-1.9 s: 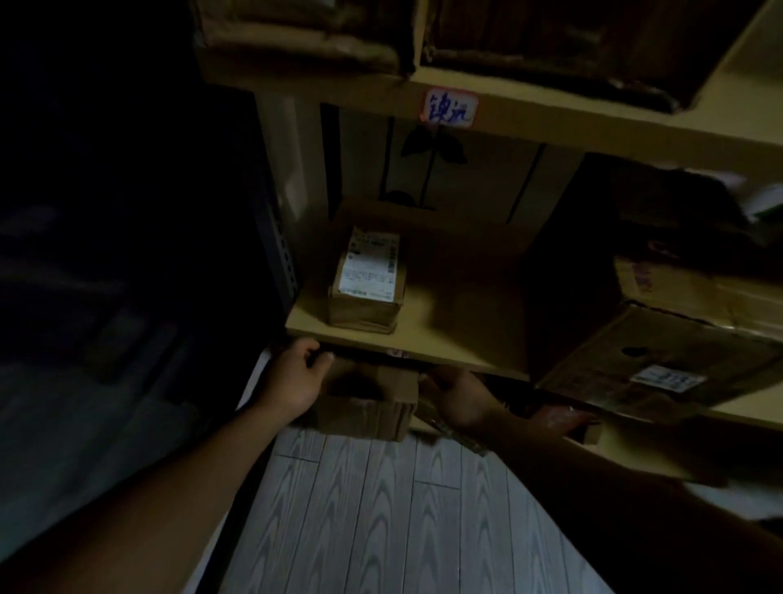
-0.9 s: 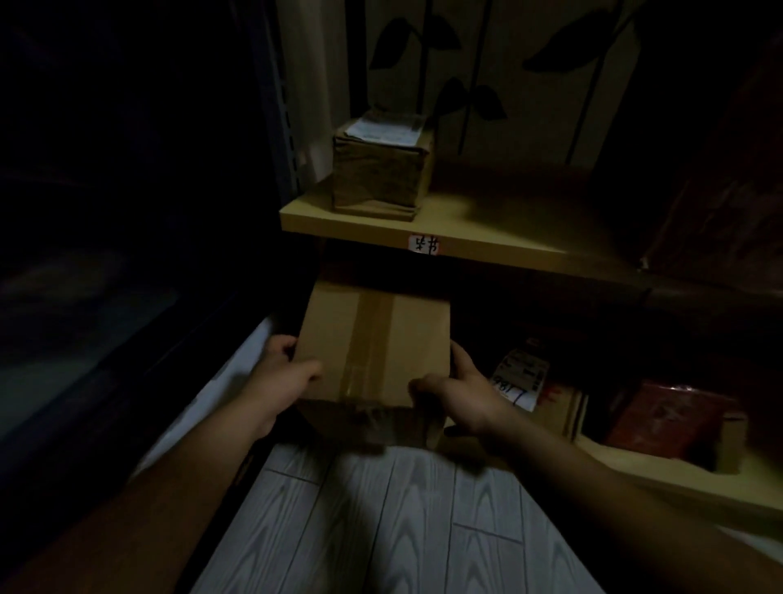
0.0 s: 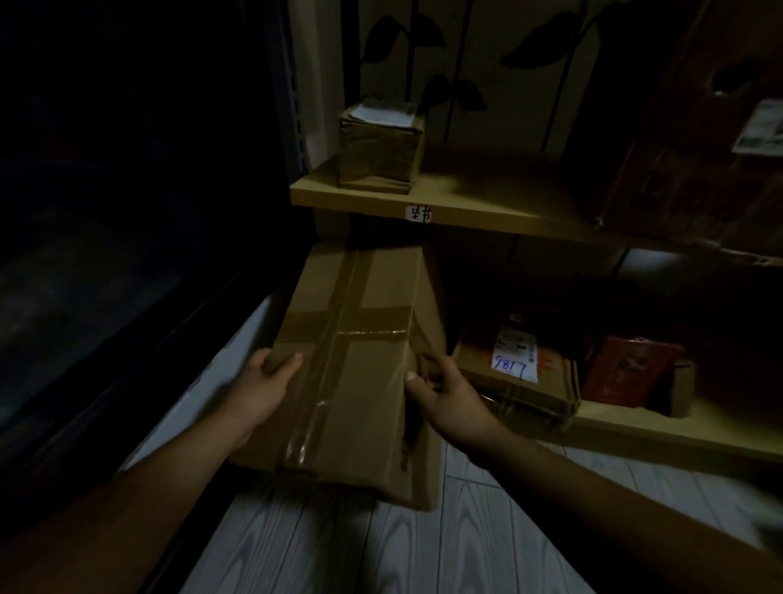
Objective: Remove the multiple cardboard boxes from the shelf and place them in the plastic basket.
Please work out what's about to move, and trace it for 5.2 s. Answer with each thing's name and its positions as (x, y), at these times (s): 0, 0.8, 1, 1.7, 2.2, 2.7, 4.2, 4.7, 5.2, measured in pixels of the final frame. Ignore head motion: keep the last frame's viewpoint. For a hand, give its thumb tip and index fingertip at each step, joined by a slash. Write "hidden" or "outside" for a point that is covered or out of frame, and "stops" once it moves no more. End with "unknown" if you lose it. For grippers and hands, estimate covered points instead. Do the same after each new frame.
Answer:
large taped cardboard box: (351, 367) (400, 371) (405, 374) (377, 369) (362, 364) (365, 377) (360, 328) stops
cardboard box marked 9817: (516, 367) (516, 367) (516, 367) (516, 367) (516, 367) (516, 367) (526, 357) (538, 370) (540, 352)
left hand: (302, 350)/(288, 347) (335, 328)/(348, 310) (353, 325)/(349, 316) (347, 361)/(310, 345) (295, 390)/(282, 354) (302, 372)/(299, 327) (485, 379)/(473, 373) (481, 416)/(460, 371) (507, 400)/(494, 346)
right hand: (401, 369)/(410, 342) (438, 344)/(454, 325) (452, 342)/(467, 336) (431, 345)/(443, 337) (434, 409)/(439, 357) (441, 388)/(438, 361) (554, 402)/(570, 394) (570, 427)/(581, 405) (579, 383)/(595, 342)

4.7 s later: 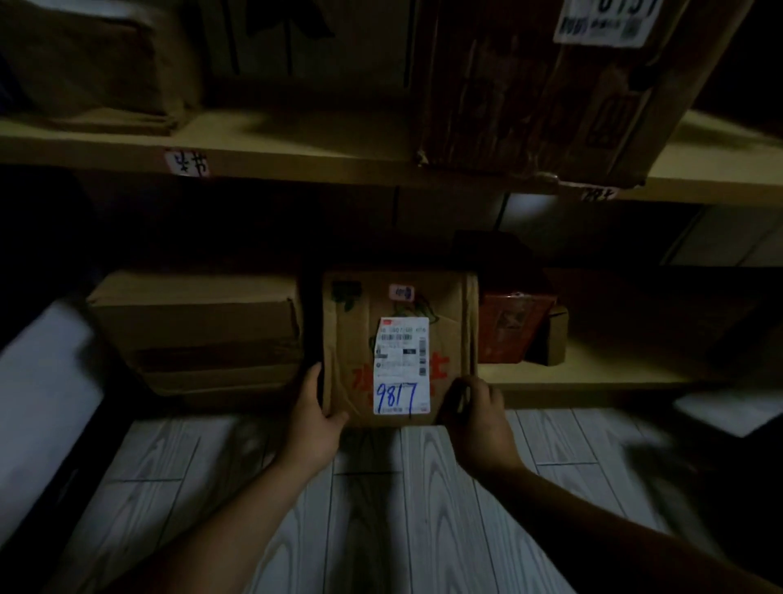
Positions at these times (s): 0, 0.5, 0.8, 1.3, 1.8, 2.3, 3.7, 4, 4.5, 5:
cardboard box marked 9817: (400, 349) (392, 331) (390, 326) (370, 341) stops
red and brown printed box: (508, 309) (508, 309) (498, 299) (515, 304) (527, 352) (514, 344) (544, 348) (531, 341) (536, 322) (594, 312)
left hand: (346, 412)/(320, 361) (376, 385)/(360, 325) (443, 350)/(425, 307) (516, 335)/(489, 308) (501, 296)/(493, 317) (487, 338)/(494, 327) (507, 350)/(475, 345) (495, 341)/(474, 318) (491, 361)/(470, 314) (550, 296)/(491, 252)
right hand: (443, 403)/(454, 376) (447, 355)/(462, 305) (498, 342)/(511, 292) (525, 346)/(572, 302) (596, 325)/(583, 327) (591, 342)/(563, 332) (591, 360)/(633, 335) (617, 350)/(607, 351) (600, 360)/(607, 337) (707, 361)/(705, 339)

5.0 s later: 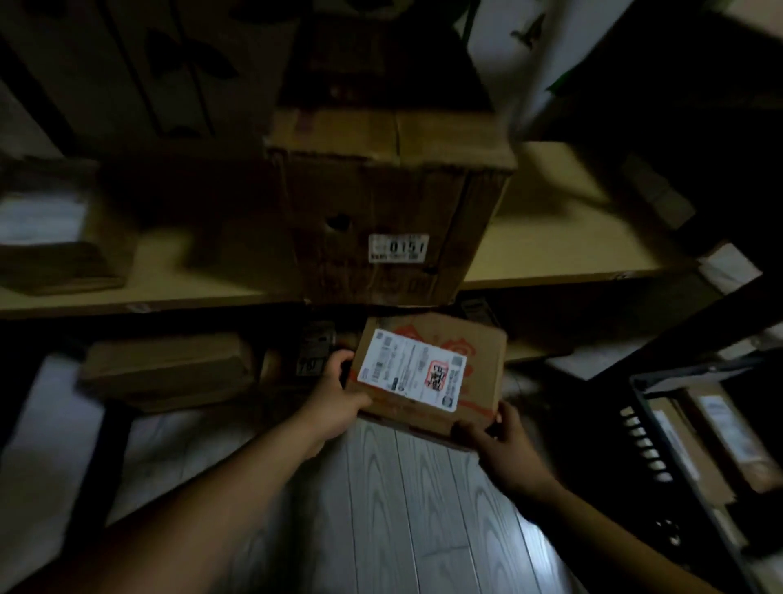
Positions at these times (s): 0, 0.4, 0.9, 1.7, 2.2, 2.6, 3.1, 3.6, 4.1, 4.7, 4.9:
red and brown printed box: (427, 374) (409, 401) (487, 153) hidden hidden outside outside (724, 404) (706, 388) (767, 415) (773, 412)
left hand: (381, 393)/(360, 349) (305, 485)/(258, 364) unknown
right hand: (455, 424)/(475, 397) outside/(550, 413) unknown

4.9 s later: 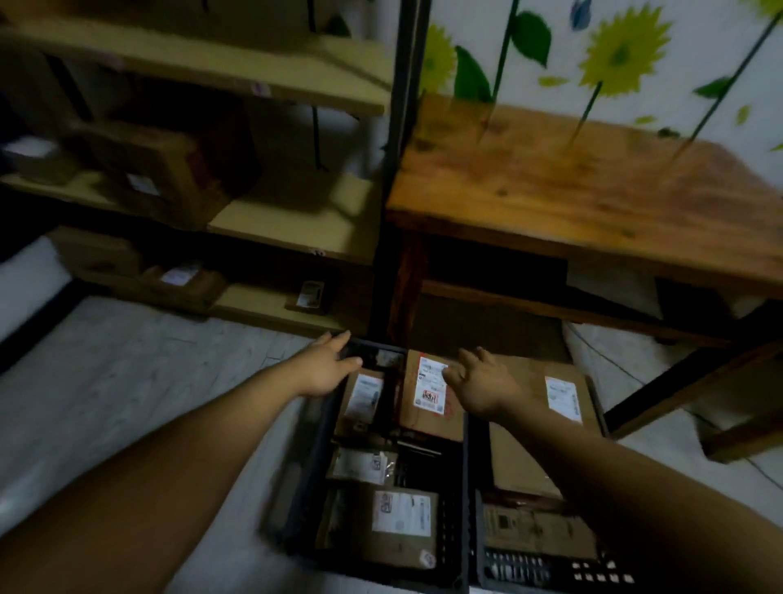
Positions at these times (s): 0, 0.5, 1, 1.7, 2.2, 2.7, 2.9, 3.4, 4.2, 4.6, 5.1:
flat cardboard mailer box with red-stamped label: (310, 295) (310, 295) (310, 295) (310, 295) (310, 295) (310, 295) (307, 292) (302, 296) (253, 289) (224, 286) (60, 179)
left hand: (361, 356)/(345, 326) outside/(25, 128) outside (91, 111)/(121, 108) (199, 251)/(214, 245) (272, 299)/(278, 281) (285, 305)/(289, 285) (283, 299)/(284, 293) (226, 301)/(227, 278) (183, 302)/(194, 280) outside
right hand: (442, 367)/(457, 353) (284, 163)/(343, 147) (32, 91)/(133, 70) (188, 137)/(232, 137) (248, 250)/(264, 244) (306, 303)/(312, 304) (309, 310)/(316, 309) (305, 313)/(303, 312) (252, 309)/(264, 295) (226, 316)/(242, 304) (22, 226)/(69, 204)

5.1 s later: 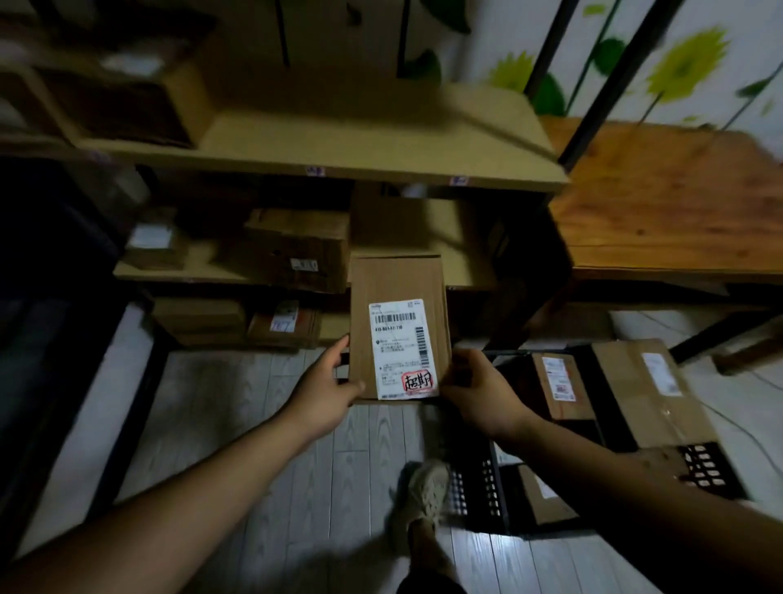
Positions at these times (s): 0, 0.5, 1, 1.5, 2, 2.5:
flat cardboard mailer box with red-stamped label: (399, 328) (714, 413) outside outside outside (617, 490)
left hand: (366, 379)/(353, 326) (593, 485)/(569, 371) outside outside (765, 459)/(727, 435) (591, 508)/(571, 471)
right hand: (437, 389)/(443, 356) (747, 539)/(764, 479) outside outside outside (640, 514)/(638, 492)

